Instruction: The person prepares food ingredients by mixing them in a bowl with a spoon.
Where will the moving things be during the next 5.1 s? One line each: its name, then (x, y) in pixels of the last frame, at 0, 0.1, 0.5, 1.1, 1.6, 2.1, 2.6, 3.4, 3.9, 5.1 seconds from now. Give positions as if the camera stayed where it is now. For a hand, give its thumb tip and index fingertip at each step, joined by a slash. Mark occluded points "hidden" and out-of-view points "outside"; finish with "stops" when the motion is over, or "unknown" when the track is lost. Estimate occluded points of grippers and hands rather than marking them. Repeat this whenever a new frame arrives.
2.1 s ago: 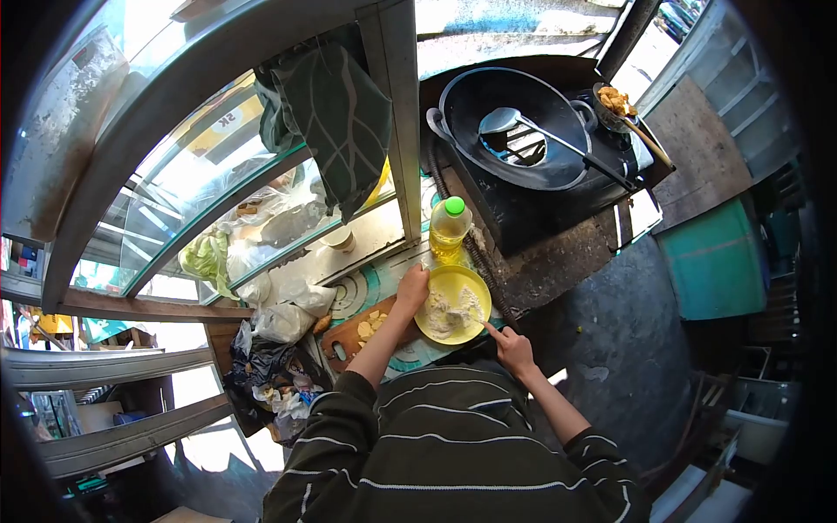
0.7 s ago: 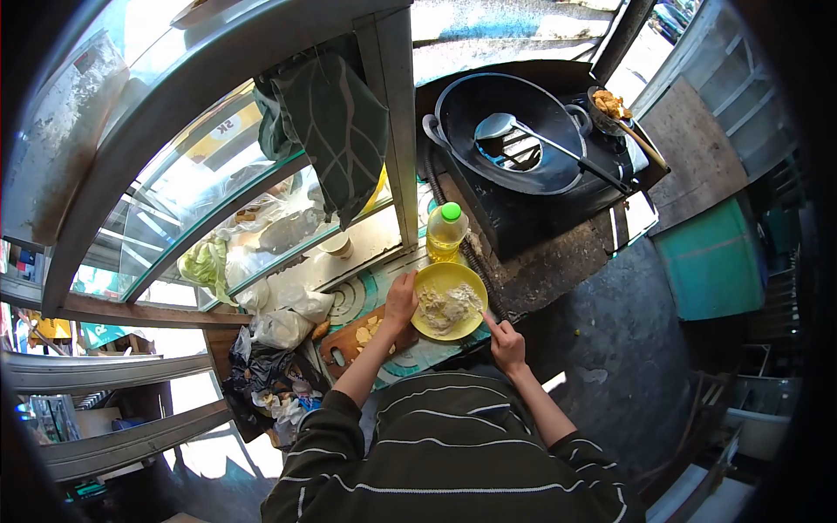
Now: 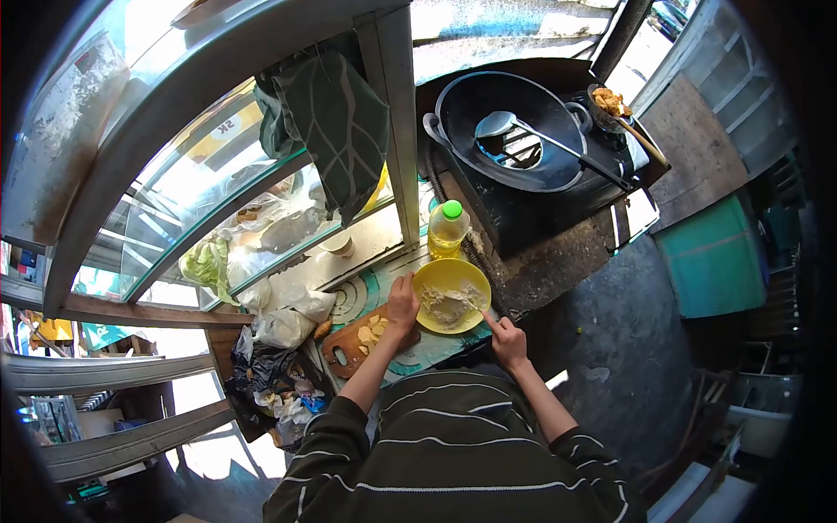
metal spoon: (473, 303) (475, 305) (475, 306) (476, 307) (478, 307) (490, 289) (482, 293) (484, 300) (477, 295) (479, 302)
paper cup: (339, 245) (339, 245) (339, 245) (339, 245) (339, 245) (339, 245) (339, 245) (339, 245) (339, 245) (356, 271)
left hand: (409, 289)/(412, 272) (410, 288)/(412, 271) (411, 289)/(412, 272) (411, 290)/(413, 273) (410, 288)/(411, 274) (413, 294)/(412, 281) (411, 305)/(409, 293) (413, 310)/(410, 298) (414, 297)/(412, 285) (373, 279)/(340, 261)
right hand: (495, 329)/(484, 313) (496, 328)/(483, 312) (499, 328)/(484, 313) (496, 327)/(483, 311) (497, 328)/(485, 311) (502, 321)/(500, 300) (491, 325)/(492, 301) (493, 334)/(495, 309) (497, 318)/(492, 303) (496, 325)/(494, 312)

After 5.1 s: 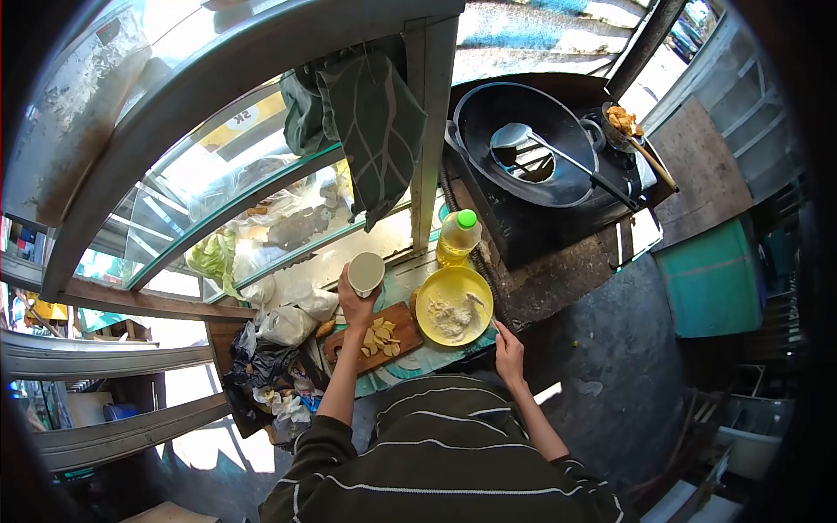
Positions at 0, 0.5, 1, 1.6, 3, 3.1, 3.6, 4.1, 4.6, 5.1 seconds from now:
metal spoon: (484, 311) (486, 309) (486, 310) (486, 309) (485, 306) (485, 306) (485, 305) (487, 308) (467, 321) (469, 324)
paper cup: (365, 273) (428, 310) (433, 313) (435, 314) (354, 242) stops
sweet potato piece: (413, 303) (413, 303) (413, 303) (413, 303) (413, 303) (413, 303) (412, 300) (400, 291) (389, 281) (389, 281)
left hand: (381, 282)/(350, 262) (423, 318)/(419, 295) (424, 325)/(425, 299) (426, 327)/(429, 298) (369, 242)/(340, 236) (366, 257)/(337, 252) (419, 318)/(422, 286) (400, 284)/(397, 265) (419, 289)/(420, 285) (418, 290)/(421, 282)
right hand: (499, 334)/(498, 322) (502, 332)/(500, 320) (503, 334)/(502, 322) (504, 332)/(502, 321) (503, 331)/(502, 319) (502, 330)/(501, 318) (502, 327)/(501, 316) (505, 330)/(502, 318) (489, 342)/(482, 328) (491, 338)/(485, 330)

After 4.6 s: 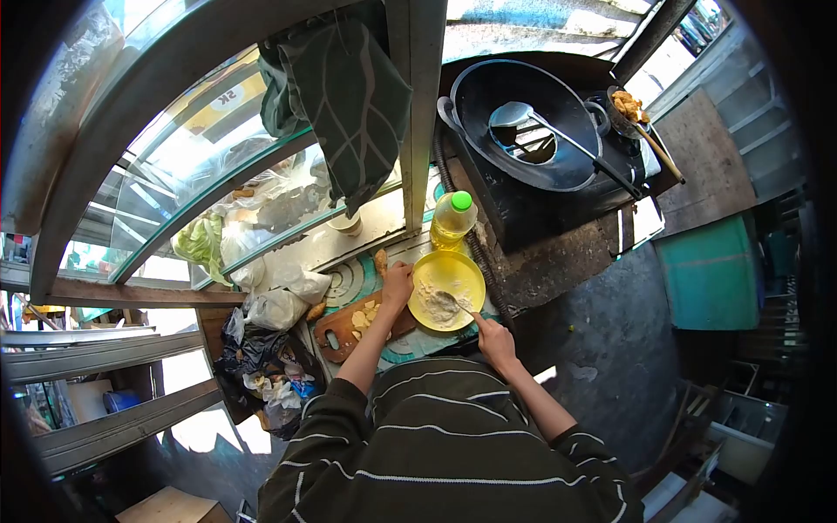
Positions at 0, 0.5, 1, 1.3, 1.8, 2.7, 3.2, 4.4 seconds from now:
metal spoon: (460, 306) (462, 309) (469, 297) (468, 313) (474, 304) (475, 318) (464, 311) (466, 321)

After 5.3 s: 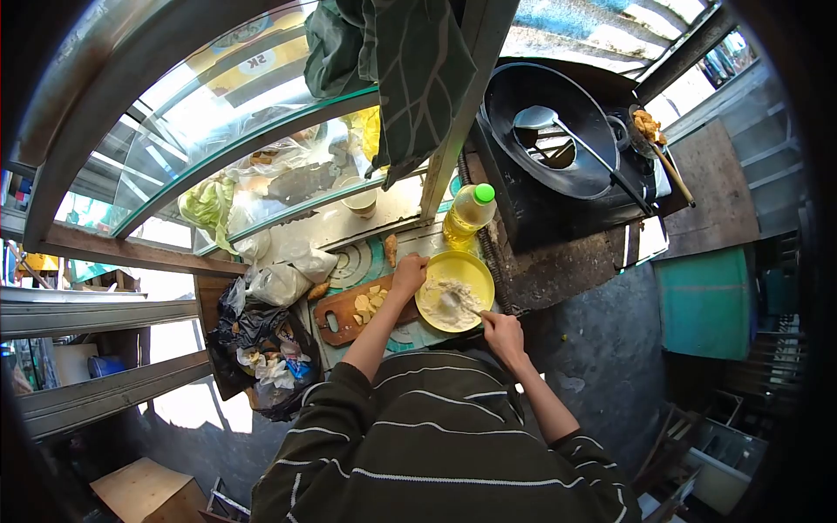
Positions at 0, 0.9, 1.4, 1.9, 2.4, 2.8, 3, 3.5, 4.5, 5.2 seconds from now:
metal spoon: (468, 307) (476, 297) (476, 306) (463, 320) (473, 309) (480, 309) (475, 322) (486, 302) (476, 314) (484, 309)
right hand: (484, 318)/(483, 314) (500, 307)/(495, 302) (491, 313)/(489, 307) (475, 324)/(475, 319) (493, 316)/(491, 311) (498, 317)/(494, 312) (493, 326)/(490, 322) (501, 312)/(501, 307) (491, 323)/(490, 317) (499, 319)/(499, 314)

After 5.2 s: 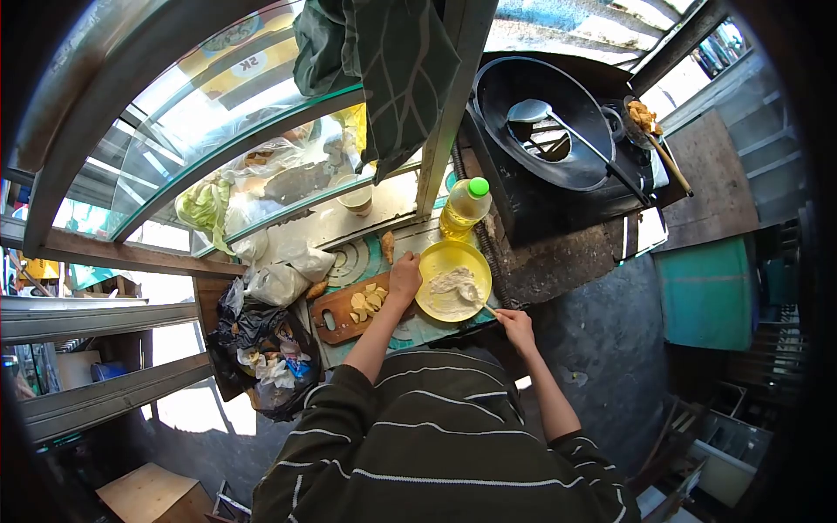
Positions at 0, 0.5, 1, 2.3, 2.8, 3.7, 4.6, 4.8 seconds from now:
metal spoon: (483, 303) (482, 291) (459, 298) (462, 309) (477, 295) (445, 289) (450, 312) (481, 289)
right hand: (498, 313)/(498, 308) (493, 301)/(494, 296) (469, 309)/(471, 304) (477, 316)/(477, 312) (489, 305)/(489, 301) (461, 300)/(459, 295) (469, 317)/(466, 316) (496, 302)/(495, 299)

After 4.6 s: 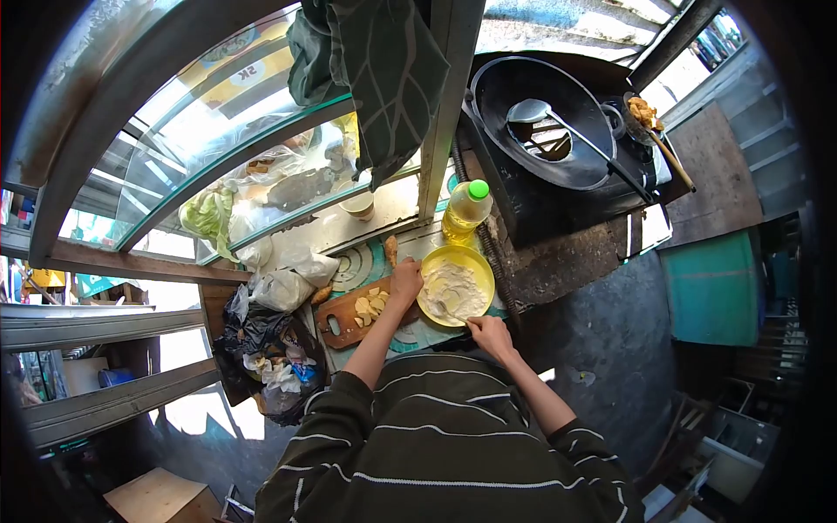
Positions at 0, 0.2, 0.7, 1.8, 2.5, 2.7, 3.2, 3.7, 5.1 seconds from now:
metal spoon: (454, 315) (485, 291) (473, 276) (464, 299) (481, 286) (486, 303) (486, 293) (459, 315) (462, 321)
left hand: (419, 268)/(422, 266) (419, 268)/(421, 266) (421, 272)/(422, 270) (417, 273)/(419, 270) (427, 256)/(429, 256) stops
right hand: (472, 320)/(470, 318) (499, 304)/(498, 301) (483, 293)/(482, 290) (477, 311)/(477, 306) (507, 294)/(500, 288) (514, 307)/(505, 300) (509, 282)/(506, 284) (478, 318)/(477, 316) (485, 325)/(484, 323)

